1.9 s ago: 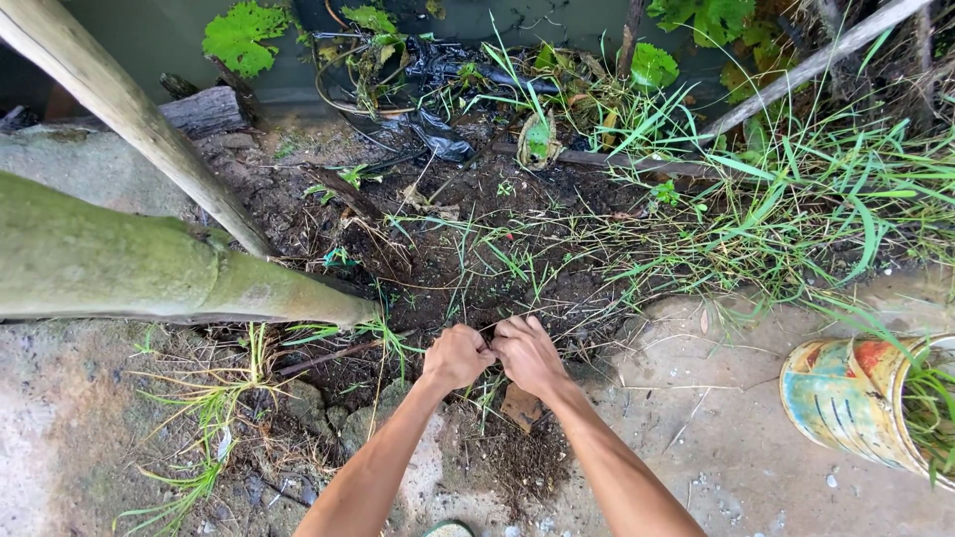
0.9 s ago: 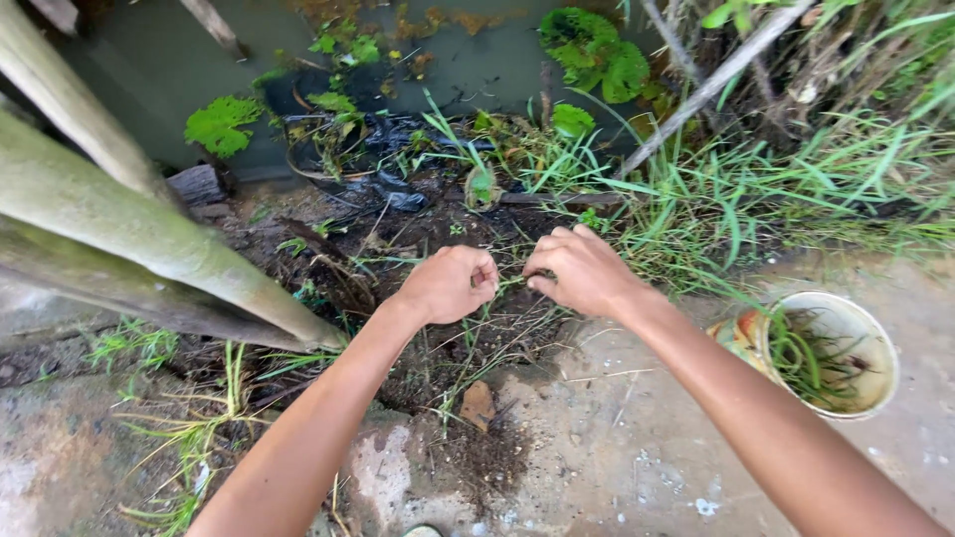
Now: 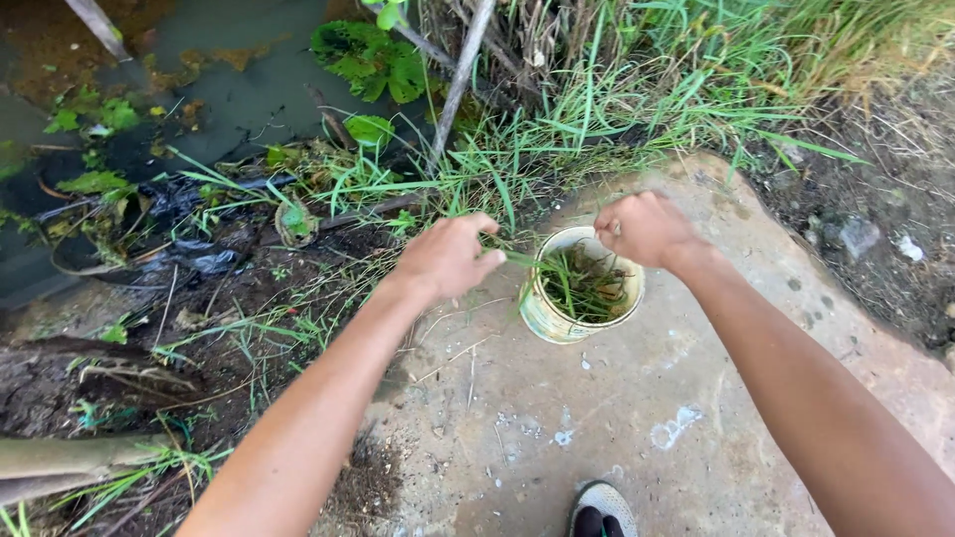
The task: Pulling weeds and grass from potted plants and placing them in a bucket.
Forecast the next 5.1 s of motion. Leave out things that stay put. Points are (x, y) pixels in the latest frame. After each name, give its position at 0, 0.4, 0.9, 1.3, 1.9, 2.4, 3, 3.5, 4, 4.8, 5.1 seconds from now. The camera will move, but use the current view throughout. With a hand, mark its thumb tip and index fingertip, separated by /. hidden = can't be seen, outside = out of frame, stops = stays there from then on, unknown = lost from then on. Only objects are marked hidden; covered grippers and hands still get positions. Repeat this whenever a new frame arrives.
small green grass sprig: (369, 356) (369, 356) (369, 356) (369, 356) (375, 354) (369, 320) (414, 253) (550, 253) hidden hidden hidden
left hand: (507, 258)/(499, 236) (371, 259)/(367, 247) (330, 350)/(322, 338) (335, 372)/(338, 372) (351, 378)/(347, 374) (360, 372)/(351, 363) (407, 311)/(397, 286) (528, 284)/(535, 250) (466, 275)/(462, 243) (357, 380)/(346, 367) (360, 429)/(345, 432)
right hand: (605, 237)/(598, 231) (533, 207)/(542, 202) (380, 315)/(383, 306) (378, 353)/(378, 346) (404, 357)/(396, 353) (375, 335)/(380, 336) (418, 274)/(425, 269) (562, 250)/(576, 245) (558, 242)/(559, 239) (432, 347)/(434, 353) (422, 379)/(423, 382)

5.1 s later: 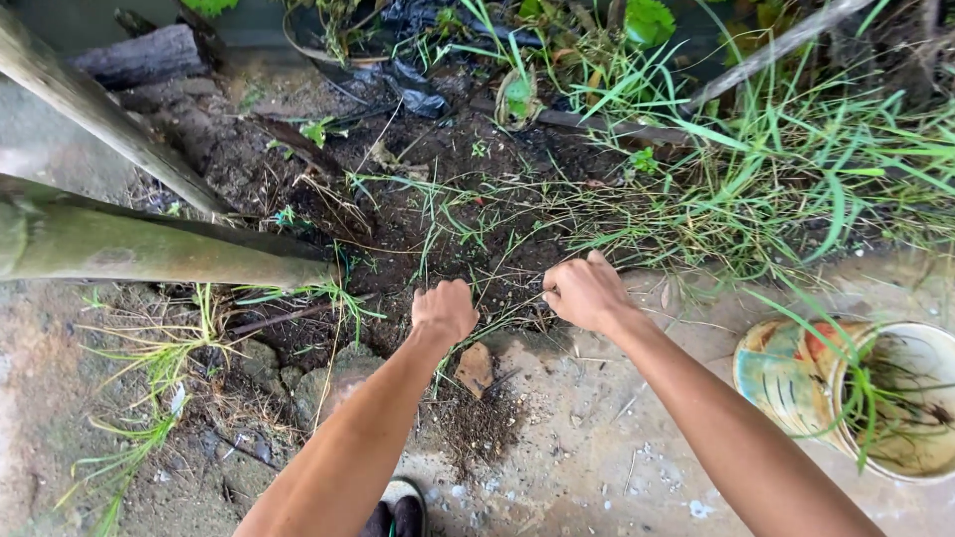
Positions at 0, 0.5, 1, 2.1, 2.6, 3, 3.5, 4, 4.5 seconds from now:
long thin grass runner: (500, 321) (500, 321) (542, 298) (584, 309) (624, 279) (650, 272) (710, 273) (684, 235) (741, 177)
left hand: (472, 315)/(457, 313) (466, 322)/(456, 326) (549, 347)/(546, 346) (567, 291)/(562, 294) (585, 273)/(574, 271) (608, 268)/(607, 264) (602, 215)/(601, 211) (644, 225)/(648, 213) (666, 178)/(667, 178)
right hand: (551, 295)/(549, 297) (543, 304)/(542, 310) (552, 262)/(540, 270) (589, 337)/(587, 337) (623, 278)/(615, 257) (618, 275)/(612, 266) (675, 205)/(664, 205) (686, 161)/(678, 159) (738, 125)/(727, 124)

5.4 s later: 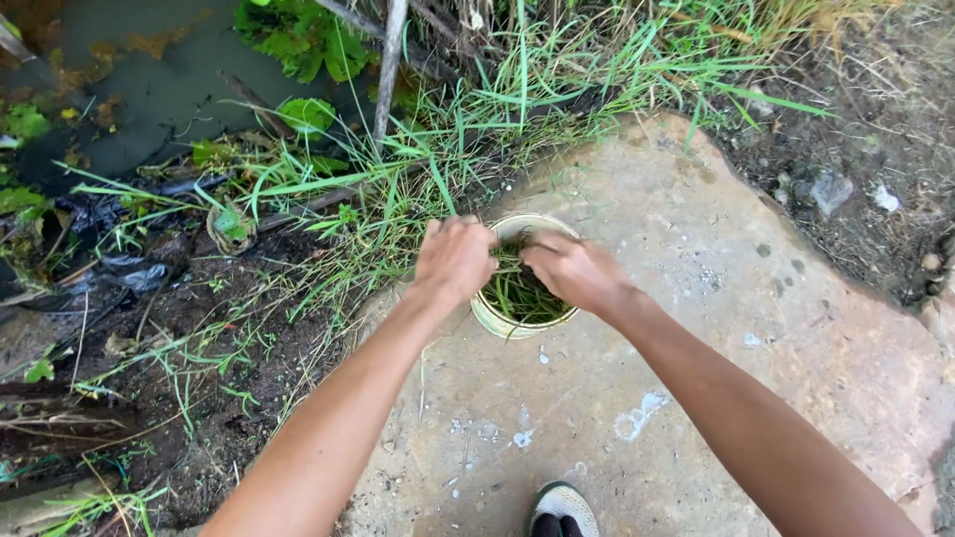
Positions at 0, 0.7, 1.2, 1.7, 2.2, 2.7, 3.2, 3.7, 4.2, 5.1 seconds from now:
long thin grass runner: (518, 276) (540, 320) hidden hidden hidden hidden hidden hidden hidden hidden
left hand: (478, 266)/(488, 253) (485, 315)/(482, 325) (458, 318)/(457, 302) (413, 269)/(411, 243) (408, 249)/(404, 235) (362, 306)/(347, 292) (248, 457)/(236, 450) outside outside outside
right hand: (534, 256)/(529, 255) (545, 309)/(545, 313) (576, 268)/(574, 267) (543, 213)/(543, 197) (543, 221)/(510, 218) (477, 243)/(458, 243) (351, 368)/(345, 348) (293, 534)/(287, 501) outside outside

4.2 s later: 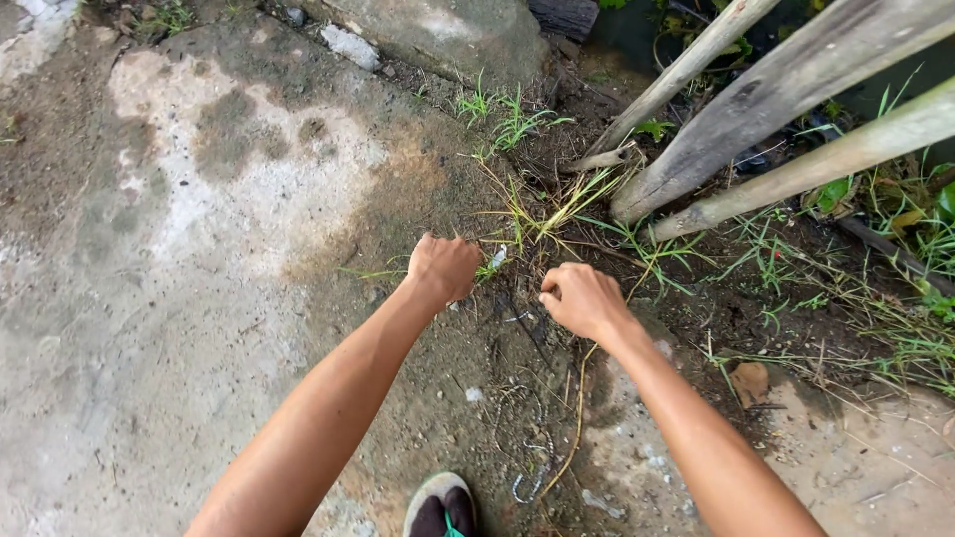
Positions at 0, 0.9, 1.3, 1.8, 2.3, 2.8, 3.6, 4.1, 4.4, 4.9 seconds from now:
yellow-green grass clump with soil-covered roots: (540, 228) (540, 228) (468, 234) (475, 235) (501, 227) (715, 259) (824, 301) stops
green grass tuft: (480, 273) (441, 291) (434, 289) (447, 250) (521, 210) (692, 227) (737, 310) (704, 314) (740, 303) (731, 293)
left hand: (455, 268)/(448, 281) (426, 301)/(412, 309) (417, 291)/(404, 299) (440, 255)/(436, 251) (515, 219)/(514, 208) (726, 246)/(725, 237) (742, 297)/(733, 277) (691, 318)/(681, 311) (738, 300)/(724, 303) (725, 285)/(707, 293)
right hand: (548, 298)/(548, 294) (457, 294)/(455, 288) (449, 285)/(446, 282) (462, 254)/(467, 239) (541, 232)/(553, 215) (750, 263)/(768, 255) (921, 340)/(919, 326) (796, 347)/(795, 344) (774, 335)/(775, 311) (782, 341)/(778, 302)

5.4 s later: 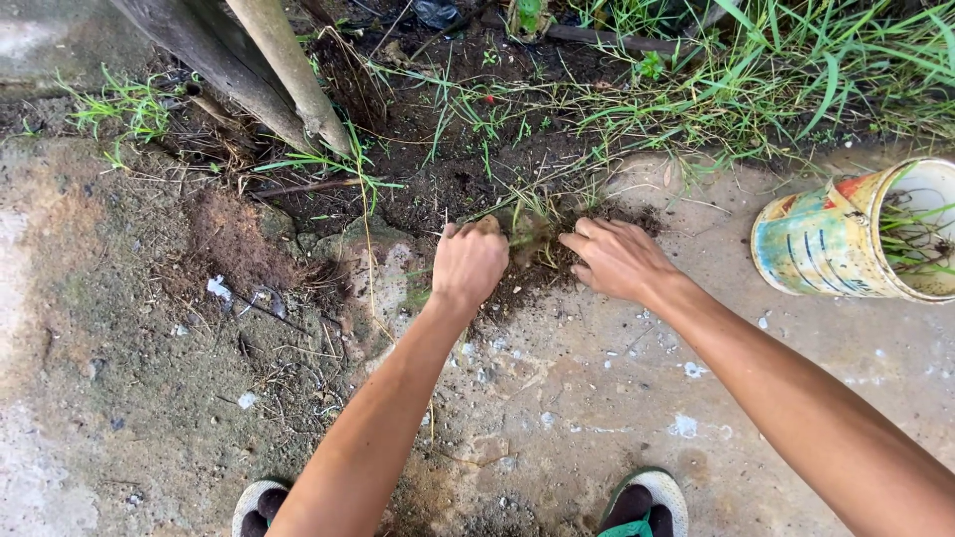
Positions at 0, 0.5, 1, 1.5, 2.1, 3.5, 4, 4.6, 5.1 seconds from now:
yellow-green grass clump with soil-covered roots: (555, 228) (555, 228) (555, 228) (556, 237) (552, 237) (573, 280) (579, 274) (580, 244) (580, 234)
green grass tuft: (510, 243) (505, 261) (512, 245) (505, 247) (494, 256) (485, 233) (512, 253) (509, 253) (486, 251)
left hand: (484, 250)/(480, 261) (486, 255)/(477, 269) (486, 251)/(476, 272) (506, 252)/(507, 258) (496, 264)/(497, 264) (489, 236)/(484, 241) (510, 256)/(513, 267) (503, 259)/(504, 269) (473, 263)/(475, 268)
right hand: (586, 264)/(566, 234) (582, 270)/(573, 245) (582, 268)/(574, 246) (557, 271)/(563, 239) (567, 254)/(563, 262) (569, 223)/(569, 230) (591, 247)/(599, 247) (620, 232)/(621, 214) (642, 241)/(643, 254)

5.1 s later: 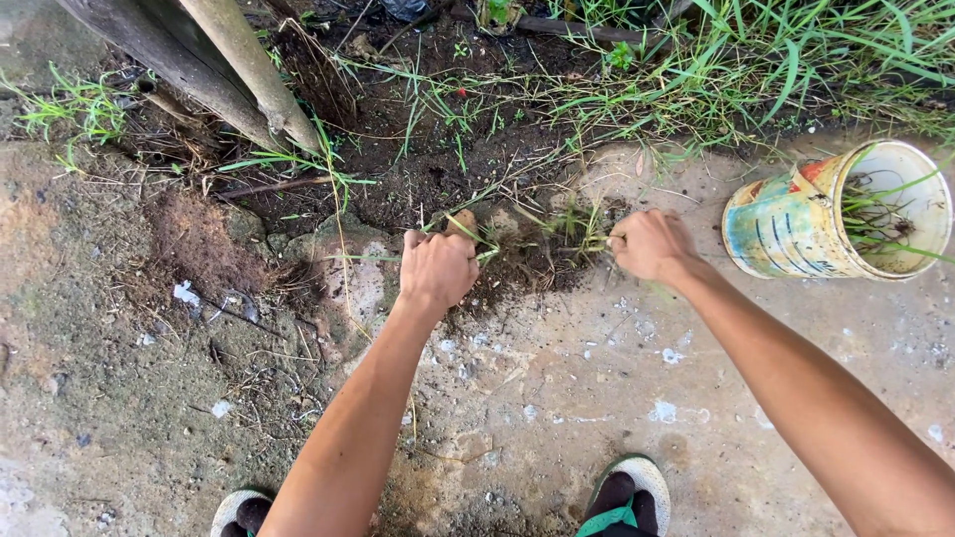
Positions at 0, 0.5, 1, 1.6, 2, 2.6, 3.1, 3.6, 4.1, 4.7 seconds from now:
green grass tuft: (477, 251) (438, 234) stops
left hand: (462, 262)/(464, 268) (552, 235)/(554, 217) (538, 236)/(535, 242) (532, 241)/(538, 244) (546, 247)/(546, 247) (550, 257)/(547, 263) (551, 251)/(549, 257) (533, 251)/(527, 265) (548, 261)/(542, 264) (540, 261)/(533, 265)
right hand: (628, 248)/(629, 261) (617, 234)/(611, 236) (599, 224)/(591, 207) (576, 260)/(594, 221) (572, 249)/(576, 233) (622, 239)/(624, 227) (567, 251)/(574, 236) (568, 243)/(575, 221) (617, 249)/(611, 223) (563, 255)/(563, 242)

